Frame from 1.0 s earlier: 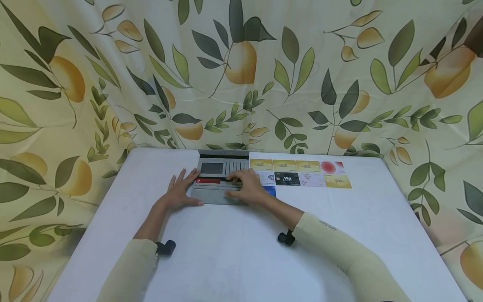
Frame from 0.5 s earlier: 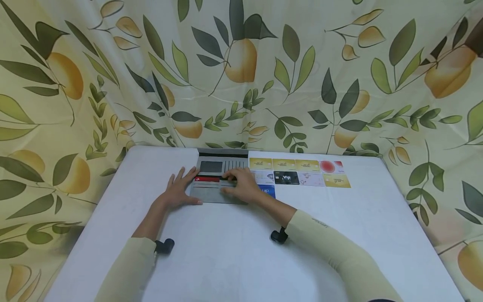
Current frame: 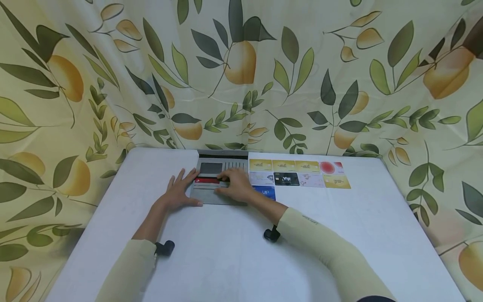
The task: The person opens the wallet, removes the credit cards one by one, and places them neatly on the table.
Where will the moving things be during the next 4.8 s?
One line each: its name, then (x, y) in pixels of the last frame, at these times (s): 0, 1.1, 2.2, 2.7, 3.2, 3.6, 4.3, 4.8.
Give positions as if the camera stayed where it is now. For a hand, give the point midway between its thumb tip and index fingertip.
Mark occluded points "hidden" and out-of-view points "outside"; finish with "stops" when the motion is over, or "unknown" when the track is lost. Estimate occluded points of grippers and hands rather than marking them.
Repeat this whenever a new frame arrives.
red VIP card: (207, 180) (206, 181) (207, 179) (209, 174) (216, 173) (219, 174) (227, 176) (233, 181)
right hand: (224, 184) (223, 180) (223, 174) (228, 166) (230, 167) (230, 174) (237, 175) (245, 180)

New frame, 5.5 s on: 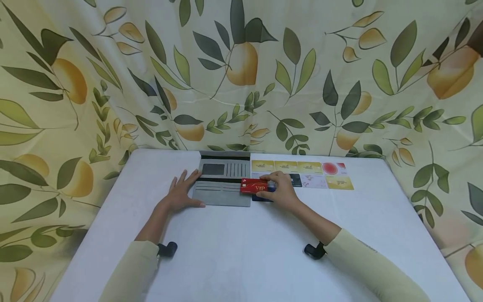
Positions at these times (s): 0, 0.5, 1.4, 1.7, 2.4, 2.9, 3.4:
red VIP card: (254, 186) (268, 189) (291, 195) stops
right hand: (266, 185) (282, 189) (302, 194) stops

